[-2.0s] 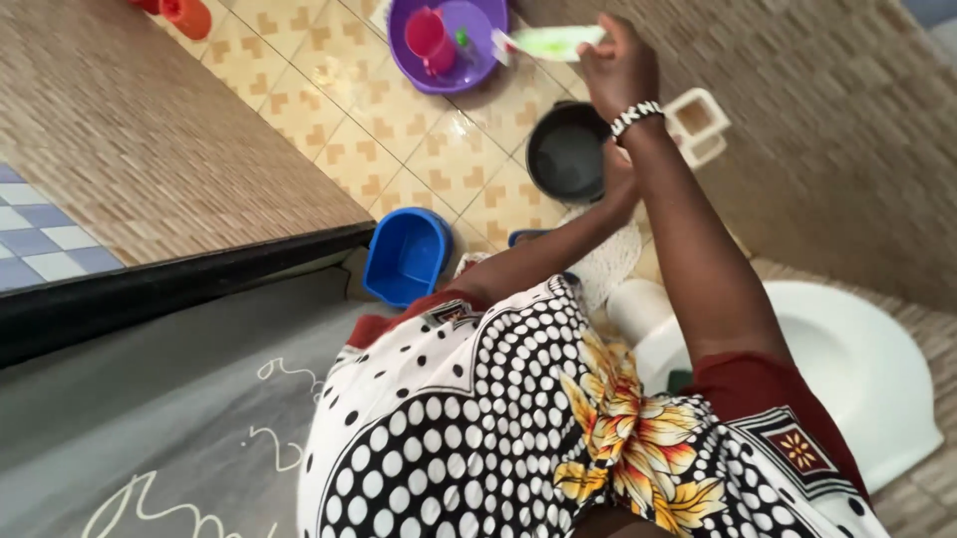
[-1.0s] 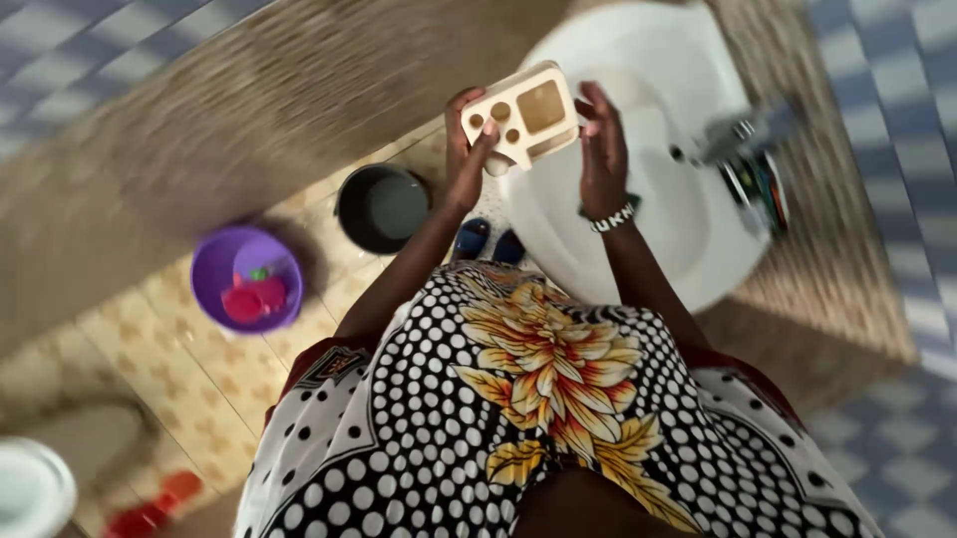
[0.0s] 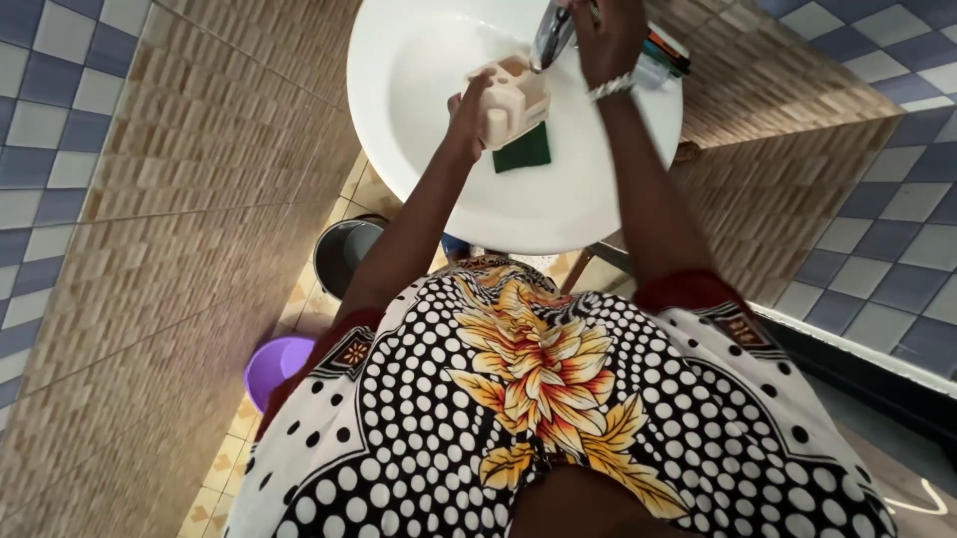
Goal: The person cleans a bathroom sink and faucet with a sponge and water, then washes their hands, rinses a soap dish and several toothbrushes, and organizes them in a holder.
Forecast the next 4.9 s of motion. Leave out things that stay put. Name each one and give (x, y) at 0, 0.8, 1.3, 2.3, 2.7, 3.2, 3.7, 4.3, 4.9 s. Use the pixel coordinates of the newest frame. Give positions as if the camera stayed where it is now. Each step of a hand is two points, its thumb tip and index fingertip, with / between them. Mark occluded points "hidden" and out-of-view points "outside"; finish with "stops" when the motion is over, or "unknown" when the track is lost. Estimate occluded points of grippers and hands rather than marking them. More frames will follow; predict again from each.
cream plastic toothbrush holder: (508, 100) (474, 79) (470, 72) (522, 119) (515, 115) (487, 110) (475, 104) (492, 100) (513, 125)
chrome faucet lever: (574, 8) outside stops
left hand: (490, 74)/(485, 84) (470, 90)/(445, 78) (465, 84)/(439, 68) (513, 79)/(517, 92) (504, 87)/(501, 104) (483, 103)/(466, 92) (495, 110)/(463, 83) (486, 98)/(479, 76) (504, 71)/(509, 74)

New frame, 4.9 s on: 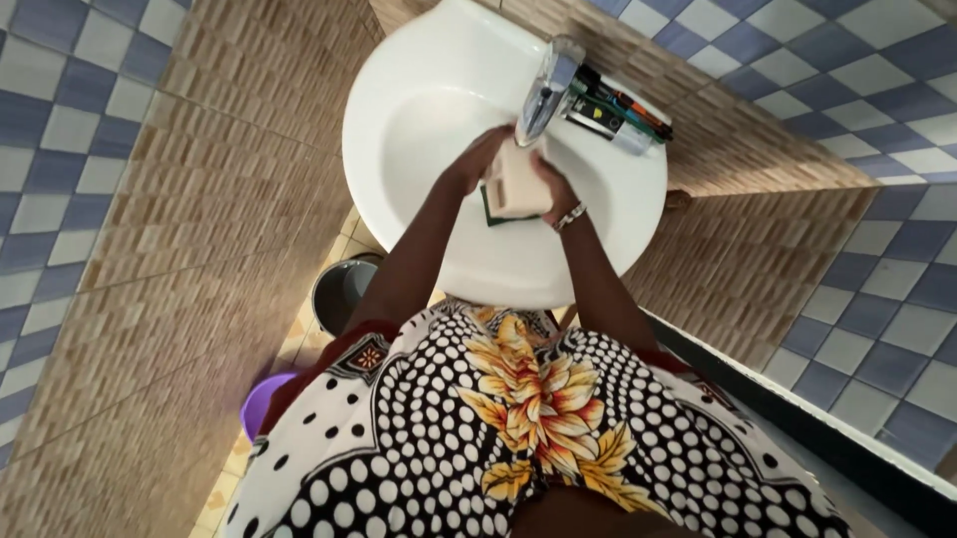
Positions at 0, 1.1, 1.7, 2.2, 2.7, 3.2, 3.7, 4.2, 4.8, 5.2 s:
cream plastic toothbrush holder: (517, 179) (511, 163) (493, 161) (482, 136) (474, 140) (487, 133) (488, 137) (519, 139) (503, 141) (502, 136)
left hand: (509, 132)/(514, 134) (478, 133)/(490, 133) (472, 144)/(470, 148) (458, 140)/(448, 138) (447, 134)/(446, 137) (451, 129)/(463, 137) (454, 138)/(471, 141) (491, 151)/(514, 140) (502, 130)/(510, 136) (499, 128)/(481, 126)
right hand: (535, 154)/(517, 147) (528, 148)/(527, 142) (510, 165)/(521, 144) (514, 202)/(520, 164) (501, 185)/(508, 166) (528, 174)/(509, 148) (519, 159)/(529, 155) (524, 180)/(537, 156) (531, 153)/(531, 138) (530, 163)/(530, 146)

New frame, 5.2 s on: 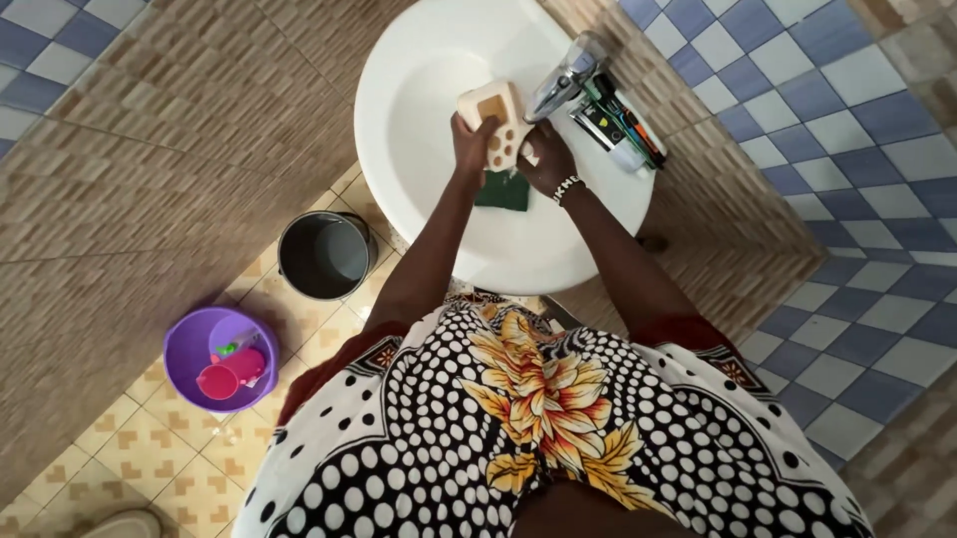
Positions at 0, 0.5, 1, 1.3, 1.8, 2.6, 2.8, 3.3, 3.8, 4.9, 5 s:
cream plastic toothbrush holder: (496, 127) (503, 122) (529, 147) (533, 156) (516, 144) (464, 130) (479, 106) (483, 134) (462, 169) (462, 139) (471, 137)
left hand: (496, 118)/(477, 111) (508, 111)/(482, 100) (534, 167)/(505, 122) (523, 179)/(523, 130) (493, 175)/(498, 130) (489, 148)/(429, 91) (499, 143)/(462, 64) (497, 166)/(475, 100) (474, 144)/(407, 152) (482, 173)/(504, 116) (492, 175)/(493, 111)
right hand: (517, 162)/(521, 145) (523, 161)/(521, 149) (531, 185)/(527, 183) (552, 162)/(539, 158) (537, 155)/(542, 130) (522, 182)/(534, 150) (557, 176)/(566, 150) (540, 153)/(533, 155) (519, 138)/(511, 142) (534, 188)/(539, 166) (511, 190)/(524, 162)

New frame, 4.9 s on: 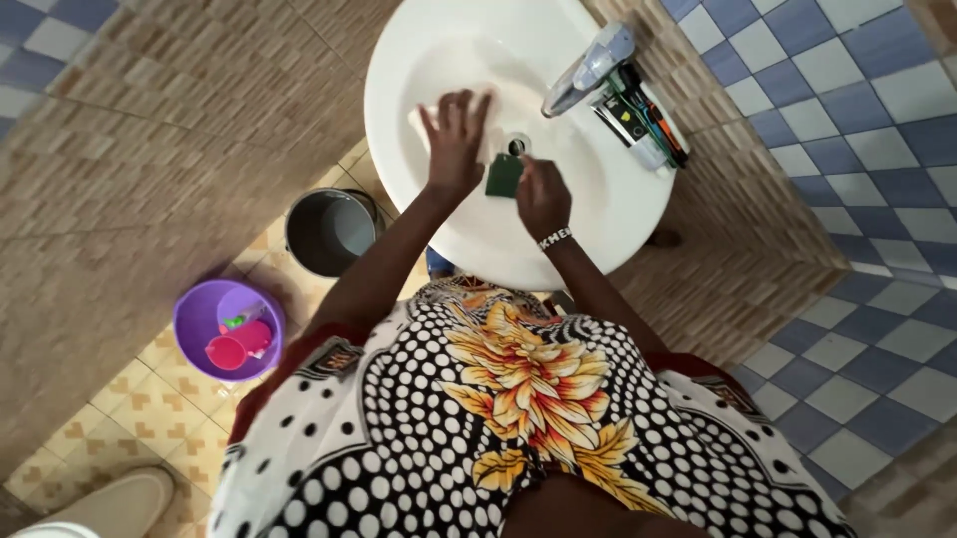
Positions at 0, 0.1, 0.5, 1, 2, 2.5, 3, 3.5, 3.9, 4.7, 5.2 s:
cream plastic toothbrush holder: (449, 123) (459, 120) (458, 56) outside outside stops
black and white toothpaste tube: (628, 130) (628, 130) (628, 130) (628, 130) (628, 130) (628, 130) (628, 130) (592, 136) (559, 172) (572, 40) outside
left hand: (469, 159)/(490, 99) (479, 161)/(478, 93) (461, 98)/(416, 36) (487, 35)/outside (468, 21)/outside (452, 23)/outside (486, 151)/(471, 138) (541, 164)/(536, 157) (554, 153)/(550, 156) (551, 91)/(543, 52) (557, 22)/(552, 34)
right hand: (523, 175)/(527, 152) (499, 177)/(513, 147) (486, 82)/(506, 69) (502, 41)/(552, 25) (467, 61)/(513, 15) (458, 74)/(497, 30) (593, 145)/(612, 122) (589, 173)/(605, 149) (568, 206)/(583, 180) outside/(618, 2) (555, 55)/(573, 6)

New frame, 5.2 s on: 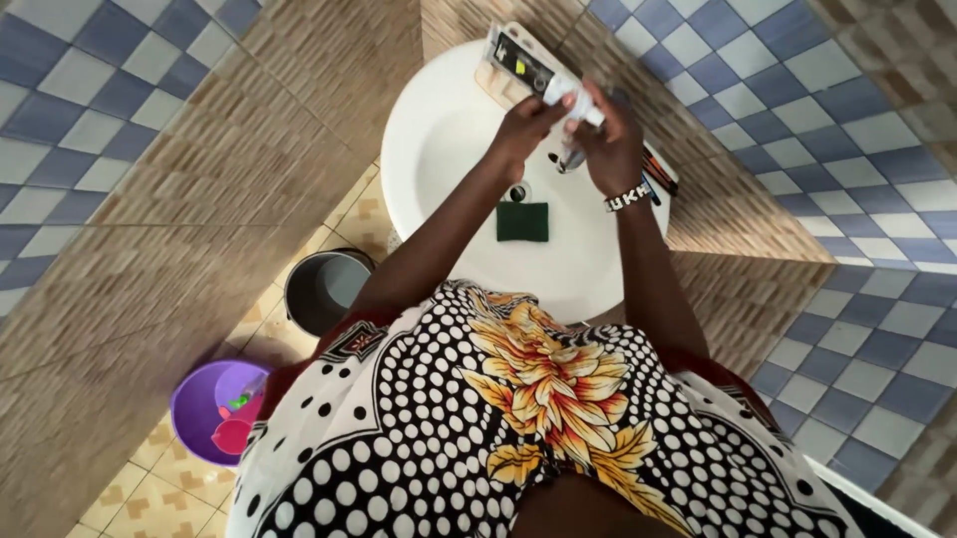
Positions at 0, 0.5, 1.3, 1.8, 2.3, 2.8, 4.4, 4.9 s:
black and white toothpaste tube: (538, 78) (572, 65) (560, 48) (563, 35) stops
green and black toothbrush: (613, 154) (613, 154) (613, 154) (613, 154) (613, 154) hidden hidden outside
orange and black toothbrush: (634, 151) (634, 151) (634, 151) (634, 151) hidden hidden (489, 143) (520, 92)
black toothbrush with orange stripe: hidden hidden hidden hidden hidden hidden (476, 146) (500, 112)
blue and black toothbrush: hidden hidden hidden hidden hidden hidden (471, 146) (493, 112)
left hand: (570, 98)/(564, 107) (562, 107)/(556, 72) (490, 69)/(501, 77) (467, 127)/(470, 135) (550, 199)/(550, 204) (559, 210)/(558, 211) (489, 123)/(499, 122) (512, 88)/(528, 92)
right hand: (572, 124)/(584, 85) (585, 63)/(603, 29) (558, 38)/(578, 25) (656, 107)/(663, 103) (607, 177)/(617, 145) (558, 233)/(561, 211) unknown

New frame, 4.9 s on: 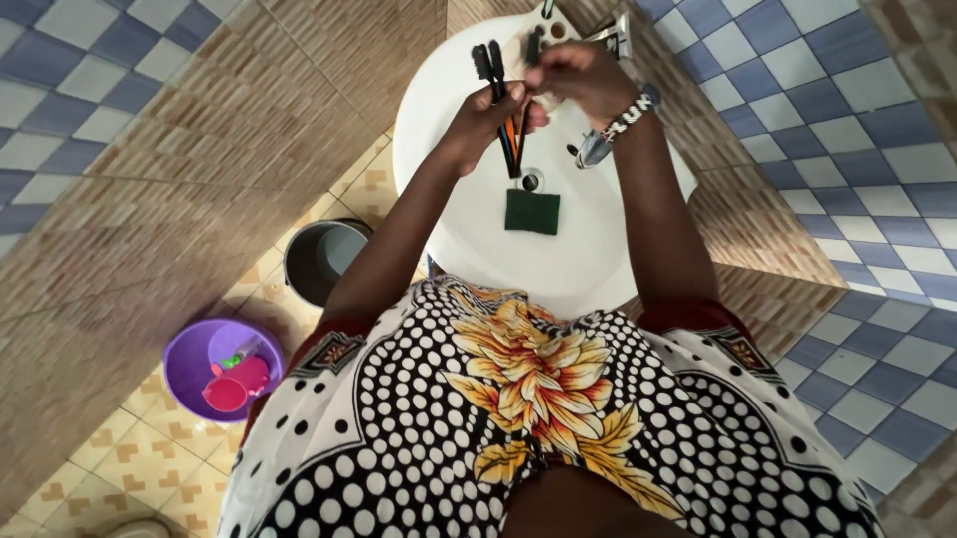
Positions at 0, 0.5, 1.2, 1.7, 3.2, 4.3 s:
orange and black toothbrush: (526, 99) (578, 12) (552, 7) (552, 7) (552, 7) hidden
black toothbrush with orange stripe: (504, 114) (478, 123) (500, 88) (553, 21) outside hidden
blue and black toothbrush: (496, 114) (473, 123) (493, 117) (493, 138) (554, 55) hidden
dark green scouring sponge: (532, 212) (532, 212) (532, 212) (532, 212) (532, 212) (518, 176)
left hand: (518, 89)/(536, 93) (483, 86)/(498, 87) (514, 96)/(517, 100) (507, 115)/(505, 107) (547, 112)/(530, 85) (511, 163)/(505, 183)
right hand: (537, 74)/(535, 74) outside (505, 74)/(511, 61) outside (573, 51)/(560, 35) (504, 197)/(504, 182)

